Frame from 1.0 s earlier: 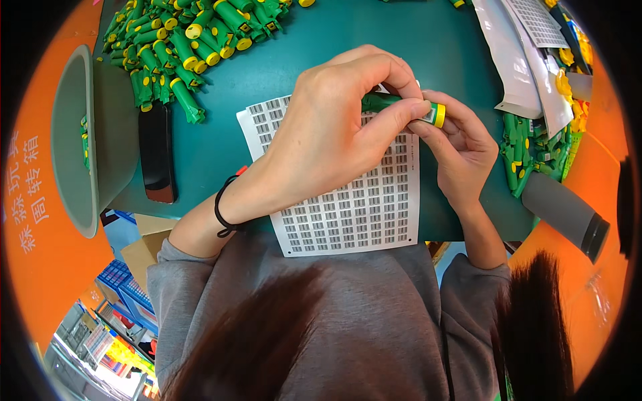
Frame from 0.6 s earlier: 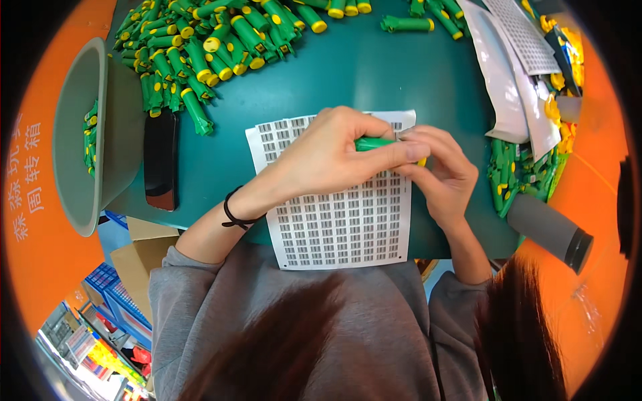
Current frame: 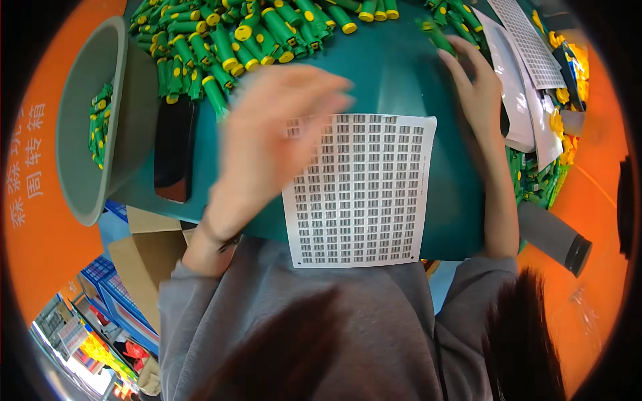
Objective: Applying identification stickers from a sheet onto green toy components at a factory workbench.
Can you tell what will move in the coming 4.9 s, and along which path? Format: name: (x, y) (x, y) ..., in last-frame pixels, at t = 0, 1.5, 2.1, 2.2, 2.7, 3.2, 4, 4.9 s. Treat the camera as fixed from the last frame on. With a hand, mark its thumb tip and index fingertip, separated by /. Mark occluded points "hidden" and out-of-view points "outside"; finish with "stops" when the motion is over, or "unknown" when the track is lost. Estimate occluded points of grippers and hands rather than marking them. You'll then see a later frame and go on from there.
green toy tube with yellow cap: (439, 39) (407, 148) (406, 151) (405, 151) (403, 152) (184, 65) hidden hidden
green toy tube with yellow cap: hidden hidden hidden hidden hidden (461, 32) (423, 50) (397, 139)
left hand: (316, 99)/(317, 79) (406, 144)/(404, 135) (403, 147)/(401, 136) (402, 148)/(401, 136) (410, 151)/(407, 136) (168, 87)/(193, 84) (356, 134)/(362, 123) (400, 131)/(399, 119)
right hand: (441, 58)/(444, 40) (412, 164)/(420, 131) (410, 167)/(416, 133) (409, 166)/(416, 133) (410, 168)/(418, 137) (436, 92)/(439, 57) (431, 70)/(437, 50) (415, 156)/(420, 122)

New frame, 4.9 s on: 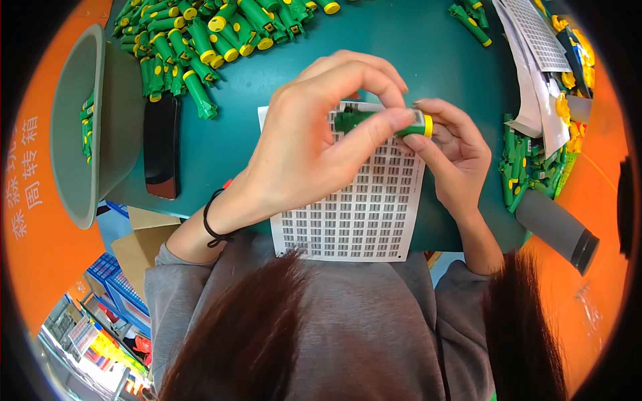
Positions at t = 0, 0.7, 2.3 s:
green toy tube with yellow cap: (384, 122) (393, 139) hidden
green toy tube with yellow cap: (469, 25) (469, 25) (411, 101)
left hand: (390, 114)/(388, 100) (398, 138)/(396, 128) (340, 116)/(345, 106)
right hand: (411, 141)/(415, 104) (413, 155)/(428, 118) (431, 114)/(418, 90)

